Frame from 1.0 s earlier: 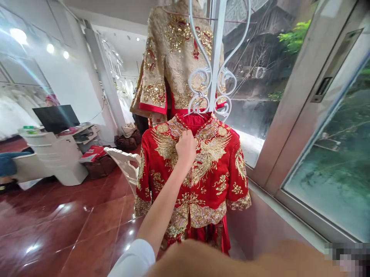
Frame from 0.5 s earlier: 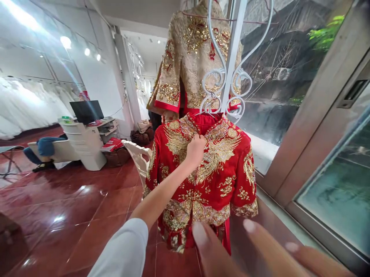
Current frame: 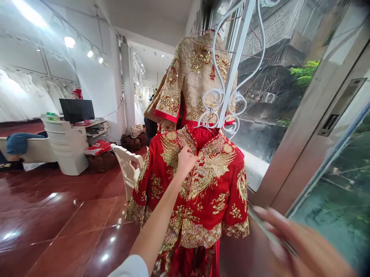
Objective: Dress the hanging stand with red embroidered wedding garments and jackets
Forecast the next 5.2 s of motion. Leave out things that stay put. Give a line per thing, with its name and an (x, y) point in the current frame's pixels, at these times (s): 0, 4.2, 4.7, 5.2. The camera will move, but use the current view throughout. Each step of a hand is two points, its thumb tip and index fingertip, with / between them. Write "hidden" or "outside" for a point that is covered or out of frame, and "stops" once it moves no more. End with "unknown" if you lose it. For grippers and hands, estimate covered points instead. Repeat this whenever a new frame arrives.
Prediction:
red pleated skirt with gold embroidery: (192, 261) hidden (181, 164) (183, 166)

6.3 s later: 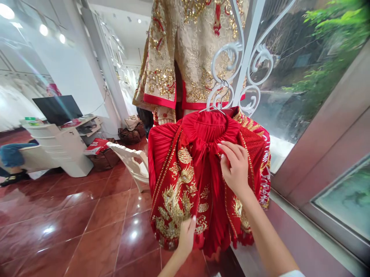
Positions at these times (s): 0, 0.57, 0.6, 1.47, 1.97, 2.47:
left hand: (194, 217)/(192, 233) (206, 163)/(212, 153) (206, 160)/(213, 151) (175, 266)/(177, 252) (202, 187)/(200, 183) (197, 193)/(196, 192)
right hand: (222, 157)/(215, 148) (219, 155)/(217, 158) (220, 157)/(218, 160) unknown

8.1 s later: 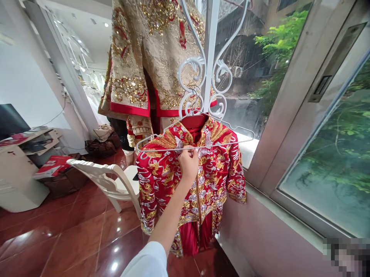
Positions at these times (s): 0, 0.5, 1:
left hand: (195, 150)/(195, 150) (199, 196)/(194, 197) (195, 225)/(190, 231)

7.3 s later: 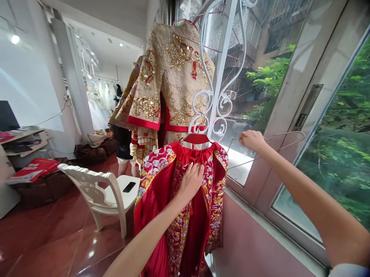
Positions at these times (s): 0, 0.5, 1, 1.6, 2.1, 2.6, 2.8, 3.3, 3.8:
white wire hanger: (265, 148) (274, 139) (271, 215) (289, 199) (308, 183) (279, 142) (262, 152) (250, 159) (249, 167)
left hand: (200, 175)/(202, 163) (207, 264)/(203, 244) (193, 168)/(194, 155) (196, 166)/(194, 163) (202, 226)/(198, 228) (205, 187)/(201, 185) (199, 168)/(198, 167) (193, 183)/(193, 186) (191, 182)/(197, 182)
right hand: (240, 139)/(242, 141) (251, 141)/(250, 143) (258, 186)/(252, 173) unknown

